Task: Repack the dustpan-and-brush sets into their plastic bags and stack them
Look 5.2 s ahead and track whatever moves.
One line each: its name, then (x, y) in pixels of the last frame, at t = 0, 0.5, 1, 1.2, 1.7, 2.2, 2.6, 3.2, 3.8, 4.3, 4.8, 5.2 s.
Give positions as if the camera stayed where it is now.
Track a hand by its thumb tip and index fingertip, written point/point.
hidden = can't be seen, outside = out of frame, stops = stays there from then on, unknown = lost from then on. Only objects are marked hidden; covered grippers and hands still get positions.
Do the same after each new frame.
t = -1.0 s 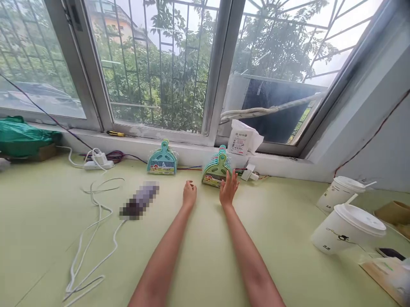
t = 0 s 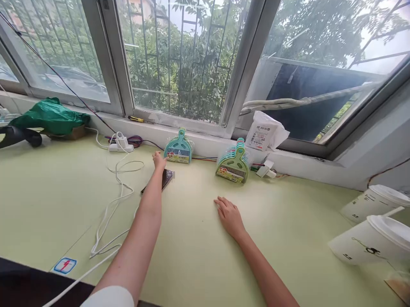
teal dustpan: (179, 148) (181, 150) (190, 158) (198, 165) (208, 185) (220, 189) (223, 202) (218, 207) (213, 213) (230, 201) (216, 199) (220, 210)
teal brush with blue bristles: (179, 148) (181, 148) (190, 156) (199, 163) (209, 185) (220, 188) (223, 198) (217, 204) (214, 212) (229, 199) (216, 200) (220, 210)
colourful label card: (178, 158) (181, 158) (193, 164) (208, 172) (217, 195) (228, 202) (231, 207) (228, 211) (223, 216) (236, 206) (244, 202) (308, 229)
clear plastic bag: (179, 150) (181, 151) (191, 158) (200, 166) (211, 187) (222, 192) (224, 201) (213, 201) (205, 181) (153, 164) (142, 171) (142, 171)
left hand: (168, 160)/(163, 154) (174, 158)/(168, 155) (184, 160)/(182, 162) (195, 177)/(194, 174) (208, 195)/(203, 186) (219, 210)/(214, 189) (207, 192)/(211, 190) (202, 195)/(198, 193) (202, 181)/(197, 180) (155, 164)/(141, 154) (208, 191)/(209, 193) (213, 200)/(214, 195)
right hand: (220, 210)/(214, 203) (221, 205)/(213, 200) (222, 206)/(215, 201) (229, 204)/(228, 192) (229, 203)/(223, 199) (234, 202)/(239, 199) (235, 205)/(238, 201) (233, 208)/(236, 201) (232, 213)/(230, 204) (240, 206)/(244, 203) (251, 204)/(247, 207) (239, 204)/(234, 201)

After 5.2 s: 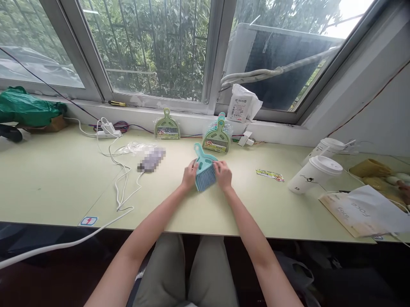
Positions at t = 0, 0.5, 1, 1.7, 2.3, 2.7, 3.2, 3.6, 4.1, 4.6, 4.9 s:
teal dustpan: (204, 170) (204, 162) (199, 176) (216, 184) (214, 182) (216, 177) (202, 166) (189, 160) stops
teal brush with blue bristles: (204, 170) (220, 169) (234, 178) (216, 183) (214, 181) (216, 176) (202, 166) (190, 159) stops
colourful label card: (270, 175) (270, 175) (270, 175) (270, 175) (270, 175) (270, 175) (270, 175) (215, 169) (211, 168) (215, 170) (211, 168)
left hand: (198, 162)/(199, 159) (189, 157)/(193, 155) (185, 159)/(184, 167) (202, 173)/(204, 174) (197, 174)/(204, 174) (201, 168)/(203, 157) (198, 165)/(194, 160) (184, 159)/(182, 155) stops
right hand: (218, 162)/(216, 162) (224, 160)/(217, 164) (230, 169)/(232, 170) (209, 174)/(210, 173) (207, 175)/(207, 174) (209, 169)/(212, 168) (250, 165)/(252, 162) (215, 173)/(212, 171) (221, 174)/(210, 170) (214, 171)/(212, 167) (212, 172)/(210, 168)

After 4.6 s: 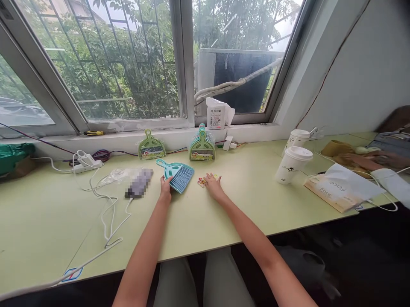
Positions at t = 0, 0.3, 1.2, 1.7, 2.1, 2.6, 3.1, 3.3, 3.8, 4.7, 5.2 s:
teal dustpan: (178, 177) (179, 176) (188, 176) (191, 174) (196, 174) (197, 175) (203, 169) (206, 170) (199, 182) (201, 180) (188, 185)
teal brush with blue bristles: (178, 175) (179, 175) (187, 175) (190, 172) (195, 172) (195, 173) (201, 167) (204, 167) (197, 181) (199, 179) (187, 184)
colourful label card: (206, 181) (202, 179) (194, 179) (196, 179) (200, 178) (200, 179) (206, 173) (209, 173) (205, 183) (207, 180) (193, 186)
clear plastic bag: (119, 177) (119, 177) (119, 177) (119, 177) (119, 177) (119, 175) (170, 170) (173, 174) (167, 179) (165, 181) (164, 177)
left hand: (173, 176)/(169, 174) (174, 176)/(169, 174) (189, 182)/(181, 176) (190, 180)/(184, 171) (160, 178)/(158, 172) (142, 171)/(141, 171) (159, 180)/(167, 180) (170, 184)/(176, 180) (173, 189)/(178, 185) (167, 186)/(169, 186) (165, 184)/(169, 177)
right hand: (206, 182)/(203, 178) (204, 183)/(202, 179) (192, 183)/(196, 173) (197, 178)/(199, 174) (201, 179)/(203, 175) (202, 178)/(205, 175) (207, 174)/(210, 171) (210, 173)/(213, 170) (208, 180)/(207, 176) (208, 180)/(209, 177) (194, 185)/(197, 181)

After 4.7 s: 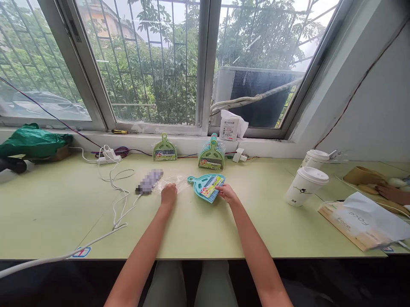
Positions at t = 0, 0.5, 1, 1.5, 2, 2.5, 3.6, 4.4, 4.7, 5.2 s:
teal dustpan: (208, 187) (194, 190) (195, 187) (199, 180) (200, 178) (200, 179) (201, 178) (201, 177) (201, 175) (203, 173)
teal brush with blue bristles: (206, 185) (193, 188) (194, 186) (197, 178) (199, 175) (198, 176) (200, 176) (201, 175) (200, 173) (202, 172)
colourful label card: (213, 187) (198, 191) (199, 188) (203, 183) (205, 182) (203, 184) (205, 182) stops
clear plastic bag: (174, 182) (173, 178) (183, 172) (182, 163) (192, 163) (194, 169) (201, 171) stops
left hand: (174, 187)/(177, 188) (173, 185)/(177, 179) (178, 183)/(182, 176) (167, 174)/(166, 171) (185, 179)/(178, 170) (195, 184)/(194, 180) (200, 188)/(200, 183) (199, 188)/(196, 179) (198, 188)/(199, 182) (198, 185)/(199, 180)
right hand: (214, 187)/(215, 184) (200, 190)/(203, 187) (202, 187)/(204, 184) (207, 183)/(208, 180) (207, 182)/(208, 181) (205, 183)/(207, 183) (207, 182)/(209, 179) (212, 178)/(211, 178) (206, 182)/(209, 179) (207, 182)/(209, 178)

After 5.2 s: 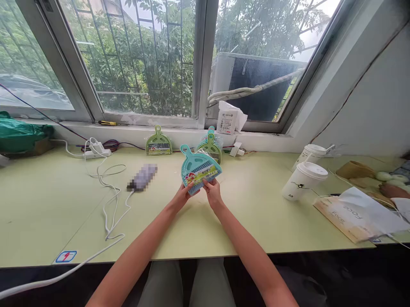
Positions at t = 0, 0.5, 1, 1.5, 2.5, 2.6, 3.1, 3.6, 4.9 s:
teal dustpan: (199, 170) (199, 170) (197, 170) (180, 167) (202, 173) (203, 172) (206, 157) (204, 150) (209, 149)
teal brush with blue bristles: (198, 168) (198, 168) (196, 167) (179, 165) (201, 171) (203, 171) (207, 156) (205, 149) (209, 148)
colourful label card: (201, 177) (201, 177) (199, 177) (182, 174) (201, 182) (202, 182) (206, 165) (205, 159) (209, 159)
clear plastic bag: (199, 169) (200, 171) (198, 172) (181, 170) (202, 175) (203, 174) (206, 157) (204, 150) (210, 149)
left hand: (193, 182)/(195, 177) (194, 183)/(192, 177) (193, 183)/(189, 177) (178, 178)/(173, 172) (196, 191)/(187, 176) (197, 193)/(189, 174) (197, 165)/(194, 159) (195, 157)/(194, 154) (167, 177)/(172, 173)
right hand: (203, 179)/(206, 175) (203, 180)/(205, 176) (202, 181)/(204, 177) (198, 184)/(198, 174) (210, 179)/(213, 177) (212, 178)/(216, 177) (215, 164)/(220, 162) (217, 156)/(222, 152) (204, 186)/(196, 188)

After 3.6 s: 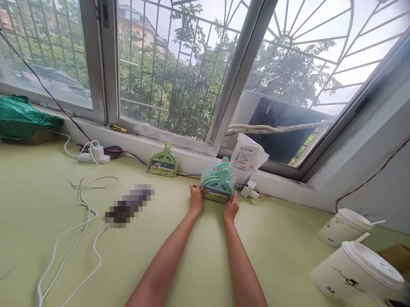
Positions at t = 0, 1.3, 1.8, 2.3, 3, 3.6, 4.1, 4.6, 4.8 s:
green dustpan: (163, 163) (163, 163) (163, 163) (170, 165) (197, 213) (204, 216) (205, 223) (219, 222) (216, 220)
green brush with grey bristles: (163, 162) (163, 162) (163, 162) (171, 164) (198, 211) (203, 213) (205, 222) (219, 220) (216, 218)
colourful label card: (162, 171) (162, 171) (162, 171) (167, 173) (201, 230) (210, 229) (214, 234) (225, 234) (223, 232)
clear plastic bag: (163, 164) (163, 164) (163, 164) (170, 165) (199, 219) (206, 221) (202, 219) (137, 167) (138, 183)
left hand: (203, 191)/(203, 187) (164, 217)/(172, 211) unknown
right hand: (231, 197)/(237, 193) (210, 243)/(199, 242) (196, 247)/(187, 251) (197, 241)/(189, 241) (215, 245)/(209, 252) (223, 236)/(222, 235) (226, 237)/(225, 233) (237, 235)/(239, 234) (232, 235)/(233, 233)

